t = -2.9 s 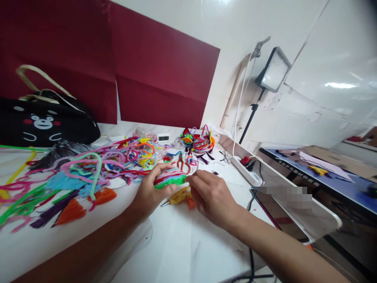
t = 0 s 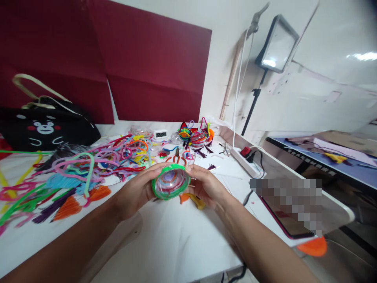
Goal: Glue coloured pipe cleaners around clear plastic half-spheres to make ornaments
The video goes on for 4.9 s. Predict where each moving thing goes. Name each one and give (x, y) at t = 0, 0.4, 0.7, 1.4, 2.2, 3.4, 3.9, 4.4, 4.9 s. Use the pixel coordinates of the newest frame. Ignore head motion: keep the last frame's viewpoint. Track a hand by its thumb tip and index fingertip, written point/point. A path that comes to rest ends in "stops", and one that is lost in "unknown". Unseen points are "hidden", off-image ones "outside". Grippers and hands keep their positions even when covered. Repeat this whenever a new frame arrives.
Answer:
half-sphere wrapped in pipe cleaners with a green rim: (171, 182) (171, 182) (170, 181) (169, 179) (172, 180) (171, 176) (157, 169) (146, 162) (147, 161)
yellow hot glue gun: (190, 197) (190, 197) (190, 197) (190, 197) (190, 197) (190, 197) (190, 197) (176, 189) (173, 164)
left hand: (164, 167)/(174, 165) (164, 167)/(176, 167) (162, 167)/(176, 168) (163, 165)/(172, 161) (166, 170)/(174, 165) (177, 183)/(175, 165) (156, 165)/(156, 155) (140, 155)/(145, 151) (144, 157)/(142, 149)
right hand: (184, 169)/(186, 172) (182, 169)/(185, 172) (183, 167)/(184, 171) (182, 169)/(181, 171) (179, 170)/(180, 170) (174, 184)/(178, 167) (188, 187)/(190, 180) (192, 198)/(192, 195) (193, 178)/(193, 172)

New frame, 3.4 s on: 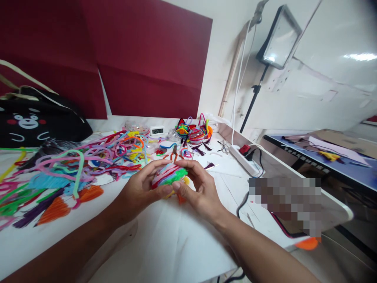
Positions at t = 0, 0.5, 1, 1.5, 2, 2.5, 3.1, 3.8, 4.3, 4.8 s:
half-sphere wrapped in pipe cleaners with a green rim: (169, 176) (153, 168) (141, 160) (142, 160) (149, 162) (153, 163) (154, 163) (156, 165) stops
yellow hot glue gun: (181, 187) (181, 187) (176, 189) (180, 163) (200, 159) (199, 170) (197, 175) (197, 179) (199, 177) (197, 181)
left hand: (175, 184)/(172, 164) (152, 164)/(152, 153) (135, 153)/(140, 149) (139, 155)/(137, 146) (150, 164)/(145, 148) (156, 166)/(149, 149) (157, 167)/(152, 151) (158, 167)/(153, 153) stops
right hand: (172, 185)/(177, 166) (187, 186)/(188, 179) (190, 198)/(191, 195) (193, 178)/(192, 172) (195, 174)/(200, 172) (195, 183)/(198, 184) (196, 188)/(194, 180) (196, 192)/(190, 185) (198, 190)/(194, 182) (197, 193)/(192, 184)

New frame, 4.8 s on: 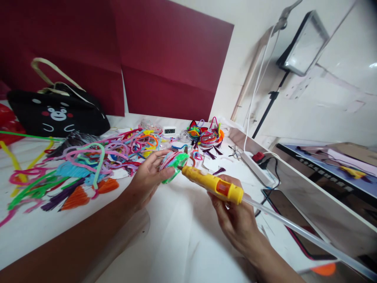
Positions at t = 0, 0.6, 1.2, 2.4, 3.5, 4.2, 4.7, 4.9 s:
half-sphere wrapped in pipe cleaners with a green rim: (174, 165) (174, 166) (174, 165) (167, 163) (169, 168) (177, 163) (195, 163) (199, 166)
yellow hot glue gun: (214, 185) (216, 184) (215, 184) (221, 170) (188, 192) stops
left hand: (177, 167)/(171, 153) (177, 167)/(171, 153) (178, 168)/(171, 154) (171, 166)/(165, 151) (179, 179)/(171, 154) (174, 169)/(171, 148) (160, 157)/(165, 156) (163, 161)/(169, 162)
right hand: (213, 197)/(208, 187) (215, 195)/(210, 187) (215, 195)/(210, 186) (212, 181)/(215, 177) (171, 181)/(175, 186) (186, 167)/(190, 175) (204, 179)/(207, 186) (211, 184)/(206, 190)

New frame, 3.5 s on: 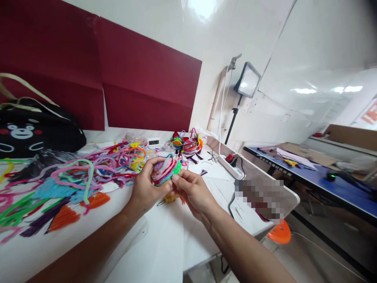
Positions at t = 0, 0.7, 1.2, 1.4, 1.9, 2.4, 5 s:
half-sphere wrapped in pipe cleaners with a green rim: (166, 171) (171, 166) (184, 165) (187, 168) (192, 170) (190, 172) hidden
left hand: (173, 179)/(165, 161) (170, 171)/(164, 156) (154, 165)/(157, 164) (158, 168)/(162, 169) (165, 175)/(164, 176) (166, 177)/(164, 179) (148, 168)/(150, 176)
right hand: (171, 177)/(172, 183) (179, 167)/(182, 174) (192, 176)/(195, 181) (197, 180)/(194, 185) (201, 181)/(198, 188) (199, 183)/(196, 190) unknown

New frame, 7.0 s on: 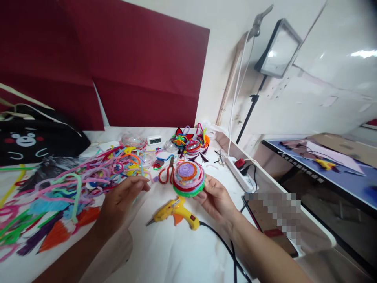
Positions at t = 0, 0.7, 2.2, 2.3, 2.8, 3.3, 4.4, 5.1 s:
half-sphere wrapped in pipe cleaners with a green rim: (188, 178) (184, 174) (191, 175) (188, 175) (176, 179) (175, 182) (176, 192) (176, 196)
left hand: (145, 183)/(148, 183) (180, 185)/(171, 161) (172, 172)/(183, 167) (166, 168)/(179, 162) (184, 190)/(177, 161) (182, 192)/(176, 165) (175, 201)/(177, 172) (177, 206)/(179, 176)
right hand: (205, 182)/(206, 190) (199, 180)/(199, 186) (203, 191)/(200, 191) (198, 190)/(196, 194) (190, 198)/(182, 194) (189, 200)/(179, 196) (192, 187)/(184, 177) (190, 188)/(183, 184)

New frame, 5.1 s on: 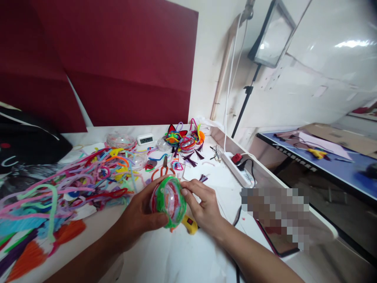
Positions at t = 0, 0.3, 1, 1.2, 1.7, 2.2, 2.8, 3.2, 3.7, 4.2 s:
half-sphere wrapped in pipe cleaners with a green rim: (168, 202) (166, 202) (171, 206) (174, 208) (167, 203) (165, 209) (148, 194) (156, 197) (129, 195) (119, 233)
left hand: (169, 216)/(172, 178) (170, 221)/(169, 180) (174, 228)/(176, 184) (179, 230)/(181, 186) (173, 228)/(170, 181) (175, 229)/(171, 188) (133, 178)/(156, 179) (144, 179)/(166, 183) (136, 195)/(134, 171) (116, 255)/(137, 207)
right hand: (184, 192)/(176, 187) (180, 192)/(180, 189) (184, 190)/(182, 186) (185, 189)/(183, 192) (177, 194)/(179, 193) (173, 202)/(176, 195) (178, 197)/(175, 184) (172, 211)/(166, 194) (188, 184)/(187, 176) (182, 190)/(182, 183)

